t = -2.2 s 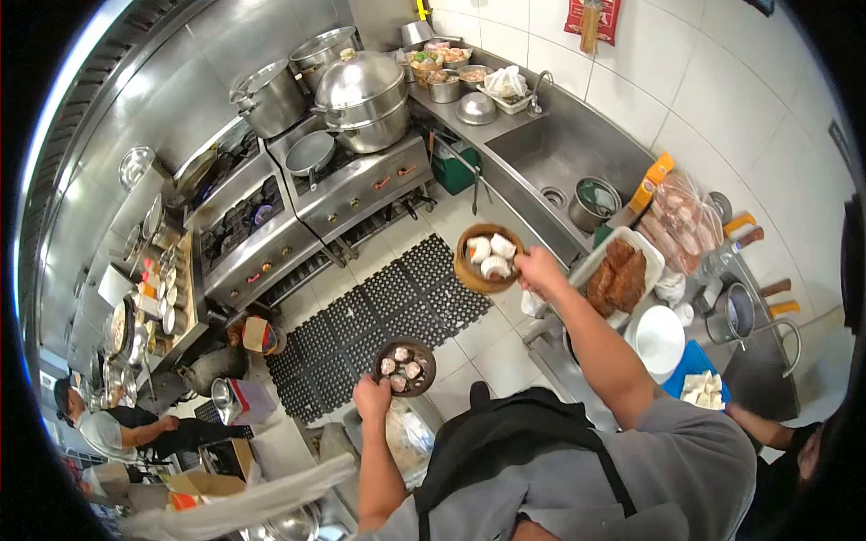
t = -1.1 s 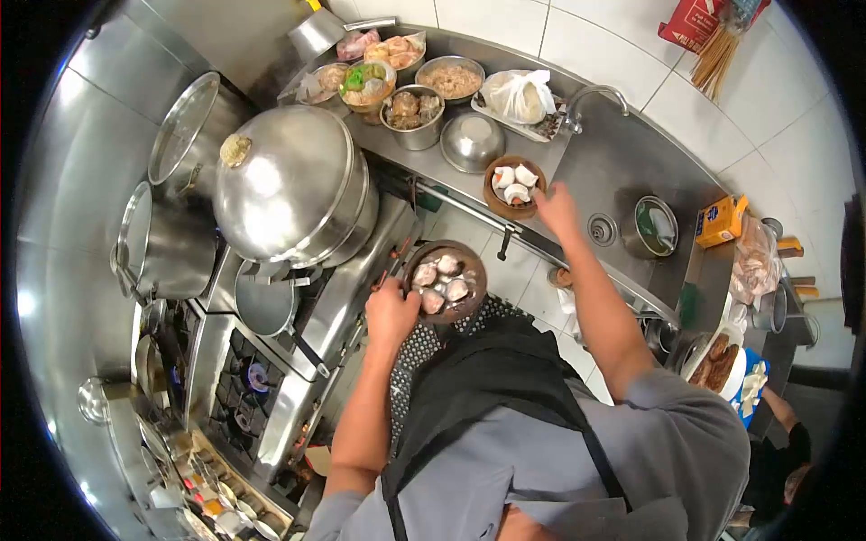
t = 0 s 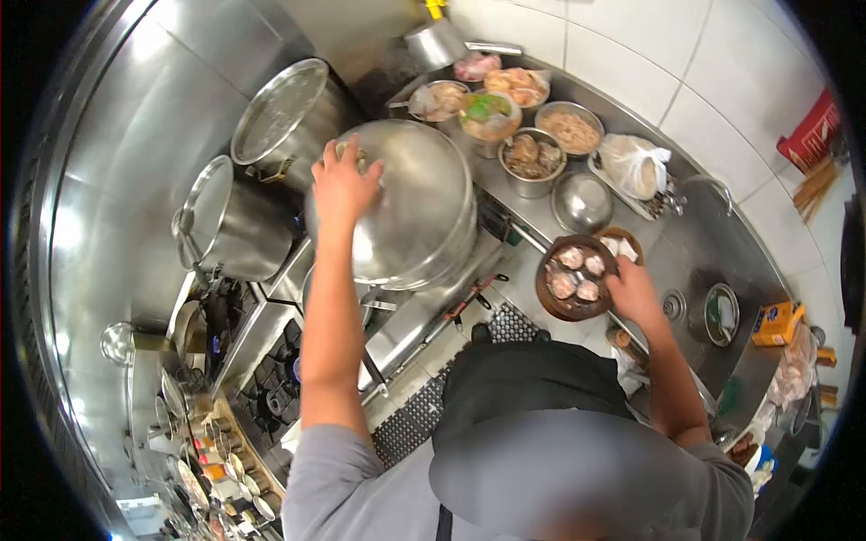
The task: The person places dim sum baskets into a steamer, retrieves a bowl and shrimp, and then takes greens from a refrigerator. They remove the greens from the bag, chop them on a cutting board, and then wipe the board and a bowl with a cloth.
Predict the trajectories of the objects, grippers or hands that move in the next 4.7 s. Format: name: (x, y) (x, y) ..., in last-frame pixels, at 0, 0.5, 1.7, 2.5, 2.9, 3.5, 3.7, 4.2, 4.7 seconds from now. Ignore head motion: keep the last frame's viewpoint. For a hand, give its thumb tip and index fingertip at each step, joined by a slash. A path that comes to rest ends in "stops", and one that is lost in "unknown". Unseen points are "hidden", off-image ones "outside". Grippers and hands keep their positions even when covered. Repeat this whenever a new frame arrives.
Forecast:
light bamboo basket of white dumplings: (621, 248) (621, 248) (621, 248) (621, 248) (621, 248) (612, 247) (570, 207) (426, 181) (440, 202)
dark bamboo basket of pink dumplings: (576, 277) (575, 242) (423, 154) (382, 170) stops
domed steel steamer lid: (390, 203) (301, 149) (228, 167) (228, 167) (228, 167) (228, 167) (228, 167) (228, 167) (230, 174)
left hand: (374, 166)/(356, 143) (243, 115)/(242, 88) (366, 201)/(361, 201) (278, 334)/(280, 328) (457, 192)/(458, 182) (451, 280)/(449, 269) (361, 300)/(357, 290) (200, 233)/(195, 221) (192, 135)/(189, 129)
right hand: (613, 277)/(616, 267) (621, 246)/(625, 238) (456, 146)/(469, 145) (406, 172)/(410, 175) (658, 245)/(662, 246) (640, 242)/(644, 242) (597, 186)/(601, 181) (426, 151)/(425, 152) (426, 178)/(429, 177)

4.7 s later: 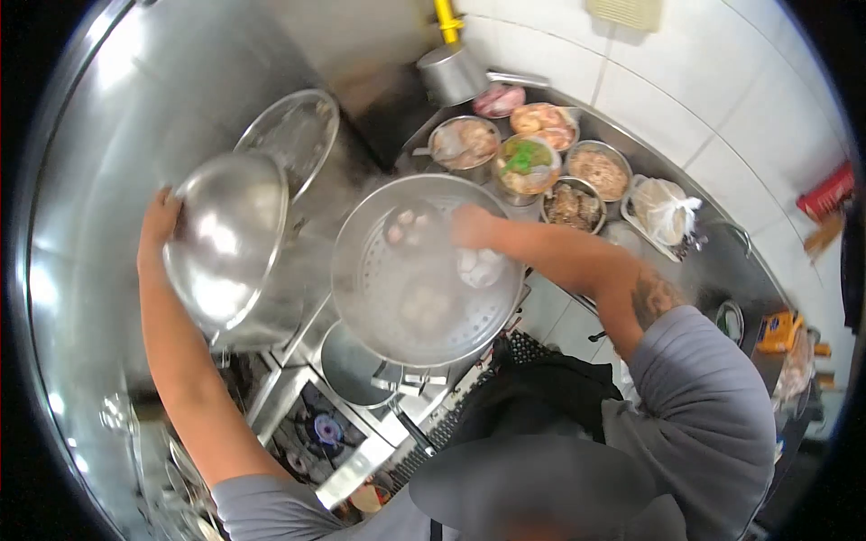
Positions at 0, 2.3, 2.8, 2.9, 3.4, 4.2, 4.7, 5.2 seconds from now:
left hand: (173, 196)/(167, 187) outside unknown
right hand: (465, 239)/(466, 236) outside outside outside outside (673, 523)/(668, 524) outside outside

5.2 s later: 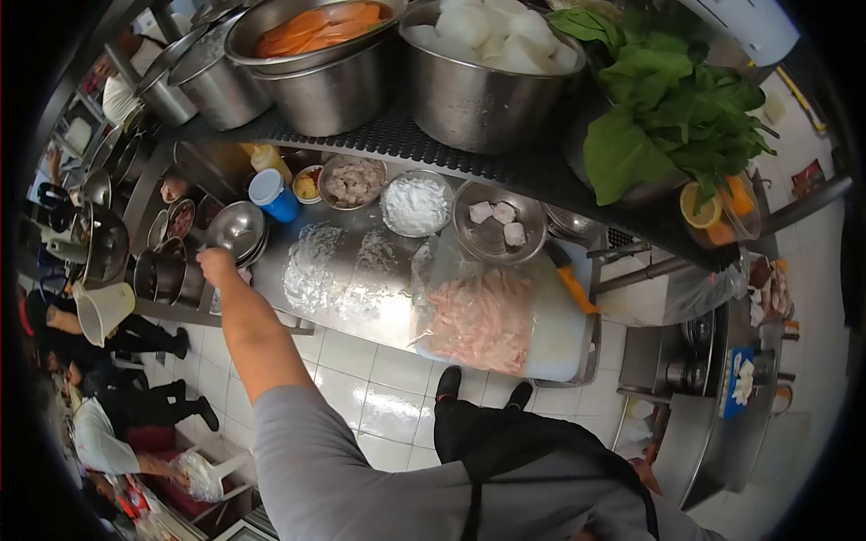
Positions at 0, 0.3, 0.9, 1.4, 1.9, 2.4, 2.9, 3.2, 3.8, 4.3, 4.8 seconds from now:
steel mixing bowl: (234, 230) (230, 225) (474, 324) (638, 374) (657, 342) (702, 219) (687, 151) (645, 125) (635, 108) (655, 102) (683, 115)
knotted white plastic bag: hidden hidden (749, 165) (749, 165) (749, 165) (749, 165) (749, 165) (748, 161) (752, 157) (735, 117) (735, 119)
left hand: (211, 251)/(207, 256) (195, 219)/(191, 218) unknown

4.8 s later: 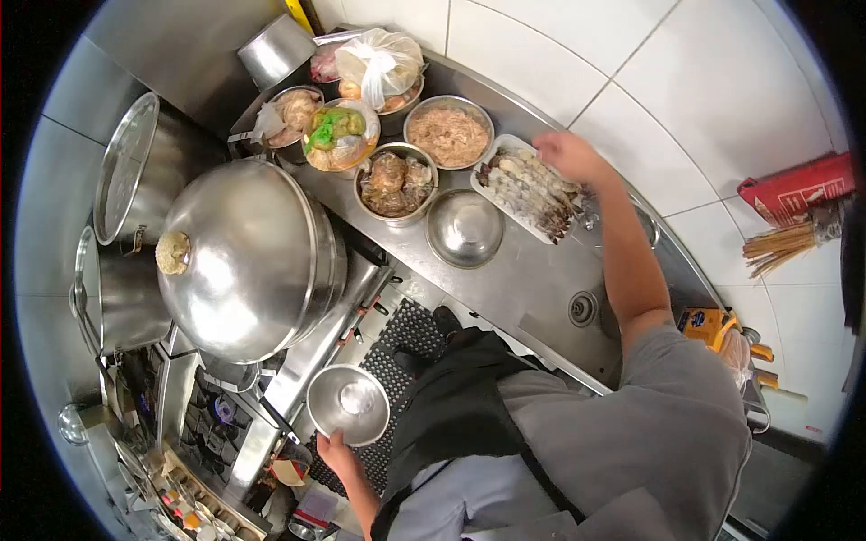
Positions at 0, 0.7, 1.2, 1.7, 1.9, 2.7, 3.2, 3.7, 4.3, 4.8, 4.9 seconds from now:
steel mixing bowl: (348, 404) (401, 331) (392, 336) (409, 299) (431, 288) (373, 525) outside outside hidden hidden hidden
handful of raw shrimp: (537, 177) (538, 180) (535, 179) (527, 161) (506, 187) (370, 531) outside outside hidden hidden hidden
left hand: (339, 432)/(333, 421) (374, 360)/(373, 350) (366, 368)/(363, 358) (380, 337)/(378, 326) (395, 325)/(394, 320) outside (531, 539)/(532, 534) (582, 510)/(580, 507) (634, 537)/(633, 534) (693, 511)/(691, 512) (699, 516)/(696, 517)
right hand: (532, 147)/(528, 135) (561, 203)/(564, 191) (566, 197)/(567, 193) (557, 153)/(567, 149) (538, 184)/(537, 163) (374, 533)/(375, 527) outside outside/(411, 537) outside/(529, 540) (632, 538)/(627, 538) (640, 536)/(635, 536)

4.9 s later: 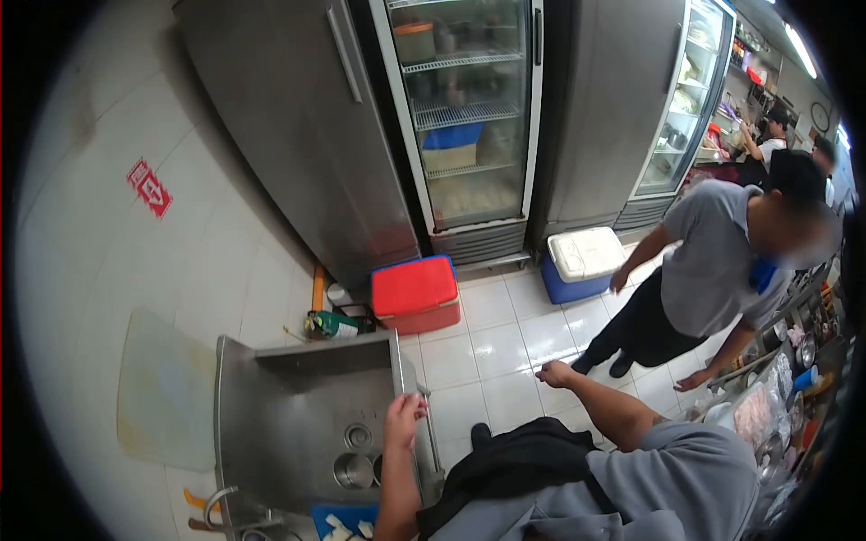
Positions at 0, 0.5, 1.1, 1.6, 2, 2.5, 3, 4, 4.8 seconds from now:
clear bag of raw meat strips: (755, 417) (755, 417) (755, 417) (755, 417) (755, 417) (755, 417) (748, 423) (769, 402) (723, 423)
left hand: (415, 394)/(421, 399) (456, 263)/(452, 262) (454, 224)/(452, 224) (619, 230)/(619, 232) (601, 274)/(596, 272) (743, 346)/(741, 349) (762, 394)/(759, 397) (767, 385)/(771, 386) (736, 435)/(736, 443)
right hand: (537, 376)/(542, 377) (532, 313)/(535, 316) (580, 288)/(578, 295) (525, 414)/(518, 418) (593, 407)/(588, 410) (727, 381)/(723, 386) (743, 382)/(739, 387) (782, 419)/(783, 421) (727, 439)/(722, 445)

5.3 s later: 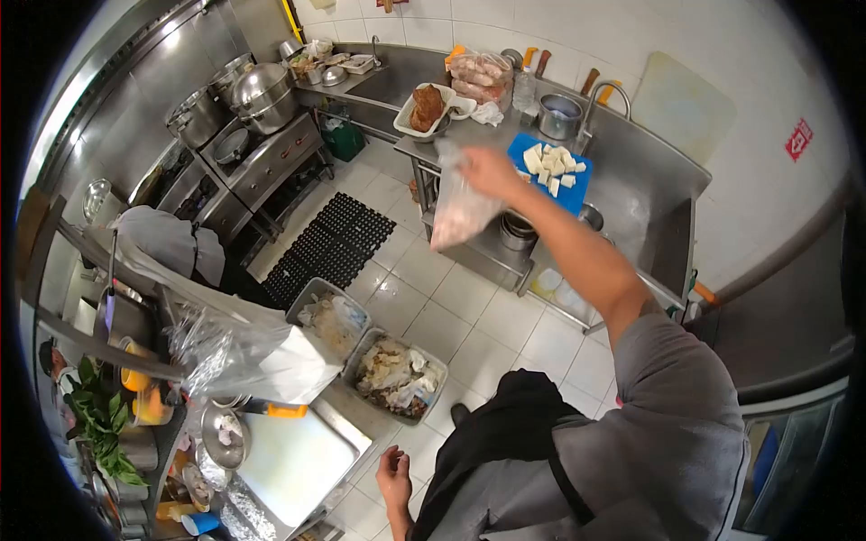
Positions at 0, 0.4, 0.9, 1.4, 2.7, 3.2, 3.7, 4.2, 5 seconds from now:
clear bag of raw meat strips: (460, 206) (499, 100) (506, 121) (510, 117) (510, 117) (510, 117) hidden hidden hidden
left hand: (404, 456)/(396, 447) (413, 398)/(407, 395) (460, 364)/(453, 366) (471, 381)/(464, 382) (505, 465)/(499, 470) (420, 535)/outside outside outside outside
right hand: (457, 169)/(458, 163) (494, 71)/(500, 69) (495, 97)/(498, 95) (567, 110)/(573, 102) (591, 127)/(592, 128) (486, 187)/(476, 181) (410, 344)/(403, 336) (464, 380)/(462, 373) (261, 492)/(264, 491)

